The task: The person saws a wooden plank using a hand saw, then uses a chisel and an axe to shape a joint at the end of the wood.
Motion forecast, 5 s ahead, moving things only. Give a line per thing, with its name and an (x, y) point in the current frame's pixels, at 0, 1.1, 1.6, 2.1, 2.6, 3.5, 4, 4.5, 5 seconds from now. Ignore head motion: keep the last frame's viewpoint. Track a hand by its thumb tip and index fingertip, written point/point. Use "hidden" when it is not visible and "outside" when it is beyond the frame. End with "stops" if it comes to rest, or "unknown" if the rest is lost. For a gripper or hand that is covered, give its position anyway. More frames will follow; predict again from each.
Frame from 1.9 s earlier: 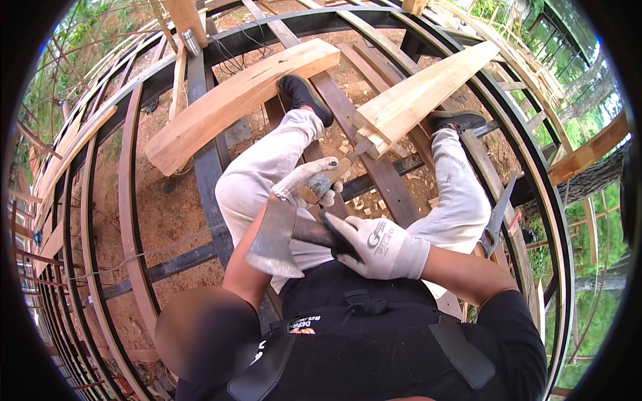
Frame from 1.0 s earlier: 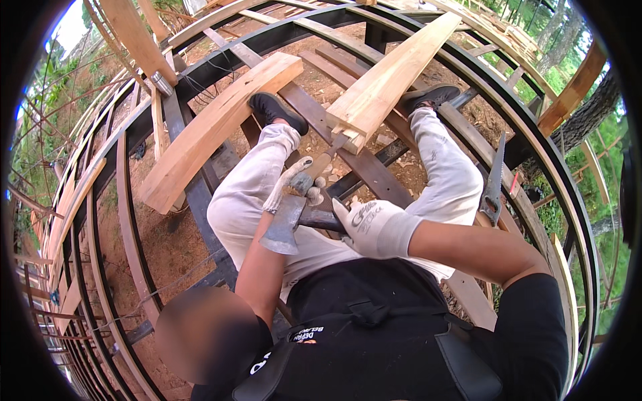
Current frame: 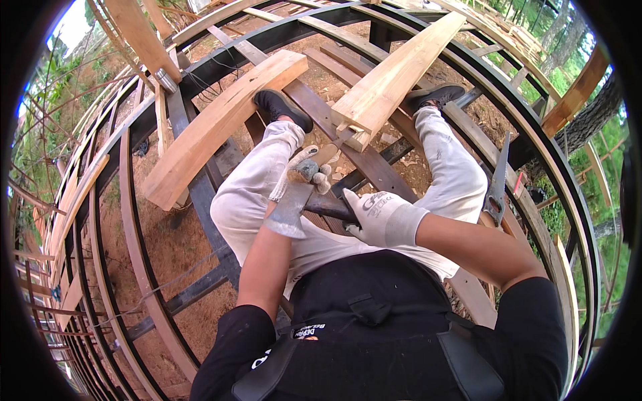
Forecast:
wood-handled chisel: (324, 155) (287, 156) (357, 178) (388, 157) (395, 148) (401, 154) (401, 152) (405, 148) (399, 143)
small axe with dark handle: (316, 205) (408, 188) (453, 185) (472, 198) (458, 171) (461, 183) (478, 181) (483, 193) (500, 196)
left hand: (307, 148)/(322, 154) (285, 160)/(296, 159) (362, 183)/(367, 183) (401, 155)/(406, 161) (408, 144)/(413, 151) (408, 168)/(416, 141) (422, 164)/(424, 157) (429, 157)/(431, 152) (424, 156)/(426, 149)
right hand: (339, 240)/(344, 210) (408, 223)/(400, 200) (433, 215)/(428, 197) (450, 209)/(450, 194) (438, 189)/(445, 177) (441, 197)/(444, 188) (462, 189)/(466, 173) (472, 195)/(469, 189) (491, 192)/(490, 183)

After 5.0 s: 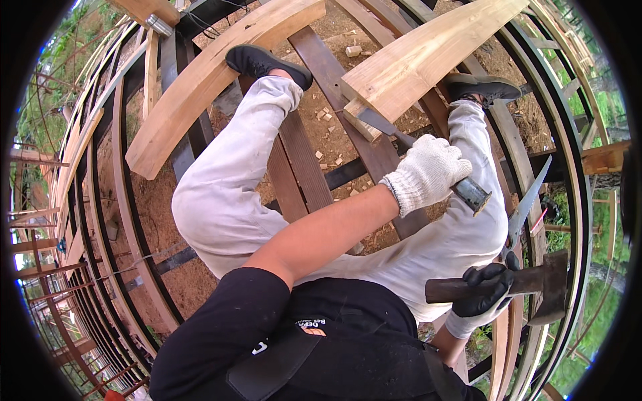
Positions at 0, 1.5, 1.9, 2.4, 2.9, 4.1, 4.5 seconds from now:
wood-handled chisel: (425, 154) (424, 152) (407, 138) (423, 149) (419, 149) (403, 284) (404, 307)
small axe with dark handle: (512, 283) (504, 275) (464, 234) (521, 276) (497, 271) (428, 232) (436, 260)
left hand: (451, 182)/(456, 175) (452, 182)/(456, 176) (436, 168)/(442, 161) (449, 177)/(455, 171) (446, 177)/(450, 172) (438, 285)/(449, 278) (437, 316)/(449, 308)
right hand: (505, 279)/(511, 254) (495, 271)/(497, 247) (445, 250)/(447, 234) (507, 274)/(517, 244) (475, 261)/(479, 243) (401, 252)/(410, 229) (407, 265)/(417, 248)

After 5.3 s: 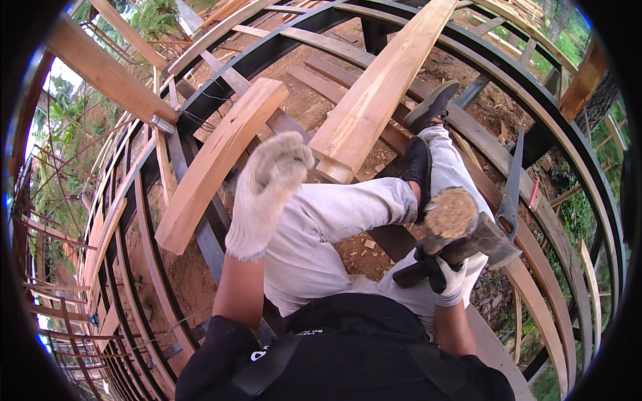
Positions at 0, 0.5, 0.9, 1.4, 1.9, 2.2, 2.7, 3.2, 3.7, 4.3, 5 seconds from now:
wood-handled chisel: (439, 233) (452, 206) (457, 173) (434, 165) (502, 142) (555, 204) (534, 233) (531, 227) (541, 229) (535, 223) (535, 223)
small axe with dark handle: (459, 252) (458, 225) (431, 192) (432, 191) (505, 186) (551, 238) (530, 256) (522, 255) (530, 258) (526, 245) (526, 245)
long pale plank with tenon end: (384, 85) (384, 85) (384, 85) (384, 85) (384, 85) (384, 85) (384, 85) (384, 85) (384, 85) (380, 94) (390, 110)
left hand: (298, 170)/(295, 142) (316, 149)/(307, 143) (315, 180)/(309, 171) (333, 188)/(314, 167) (324, 181)/(311, 164) (327, 181)/(315, 165) (327, 181)/(312, 164) (322, 179)/(309, 166) (315, 167)/(316, 163) (314, 139)/(315, 161) (325, 148)/(319, 163)
right hand: (431, 258)/(441, 237) (435, 239)/(439, 220) (437, 204)/(443, 184) (419, 206)/(420, 188) (487, 191)/(484, 173) (542, 233)/(543, 231) (525, 248)/(524, 249) (519, 250)/(521, 252) (528, 257)/(545, 252) (439, 145)/(438, 137) (366, 140)/(368, 142)

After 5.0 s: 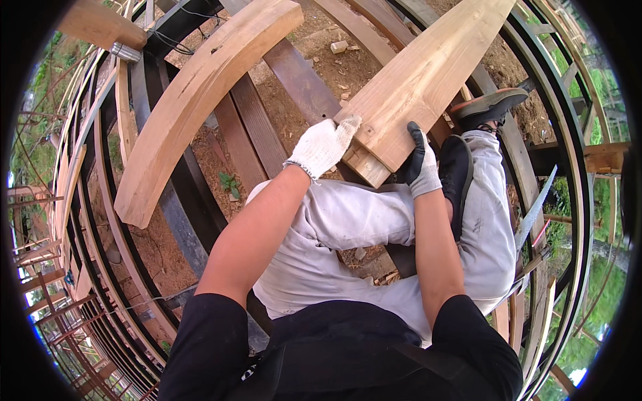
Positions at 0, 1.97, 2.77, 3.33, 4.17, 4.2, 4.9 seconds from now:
hand saw: (531, 217) (531, 217) (531, 217) (529, 218) (540, 227) (547, 215) (399, 158)
long pale plank with tenon end: (429, 75) (397, 39) (374, 32) (417, 24) (423, 11) (419, 10) (399, 9)
left hand: (357, 120)/(338, 131) (333, 147)/(300, 94) (292, 105)/(257, 73) (295, 118)/(279, 97) (304, 107)/(264, 81) (305, 106)/(265, 81) (305, 111)/(268, 86)
right hand: (411, 122)/(407, 119) (518, 242)/(518, 226) (495, 242)/(514, 229) (512, 241)/(523, 233) (527, 242)/(546, 230) (529, 241)/(549, 228) (465, 231)/(464, 197)

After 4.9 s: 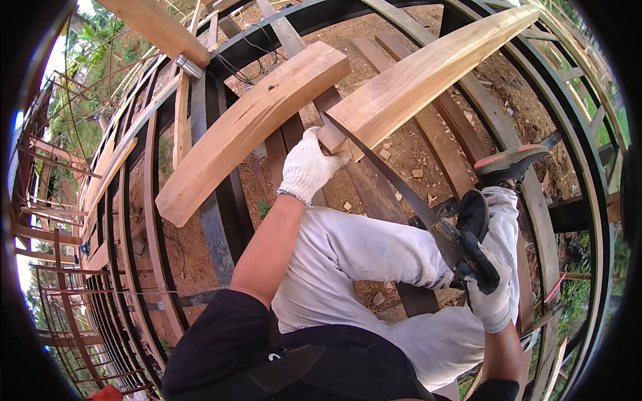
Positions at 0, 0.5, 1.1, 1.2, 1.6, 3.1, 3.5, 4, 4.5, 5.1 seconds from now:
hand saw: (416, 206) (405, 195) (394, 188) (391, 188) (402, 194) (386, 183) (565, 283) (532, 284) (530, 271) (547, 272)
long pale plank with tenon end: (429, 72) (431, 75) (422, 72) (422, 72) (422, 72) (456, 63) (461, 65) (470, 64) (465, 63) (453, 58)
left hand: (345, 156)/(317, 131) (352, 157)/(323, 131) (259, 199)/(240, 188) (238, 222)/(218, 213) (236, 231)/(212, 221) (347, 150)/(328, 141) (347, 151)/(325, 138) (347, 147)/(319, 116) (350, 150)/(323, 126) (355, 147)/(327, 119)
right hand: (468, 276)/(470, 244) (446, 248)/(446, 220) (457, 247)/(453, 212) (462, 246)/(457, 211) (456, 241)/(454, 209) (426, 219)/(425, 194) (542, 334)/(560, 314) (498, 302)/(508, 291) (497, 297)/(503, 293) (513, 225)/(526, 210)

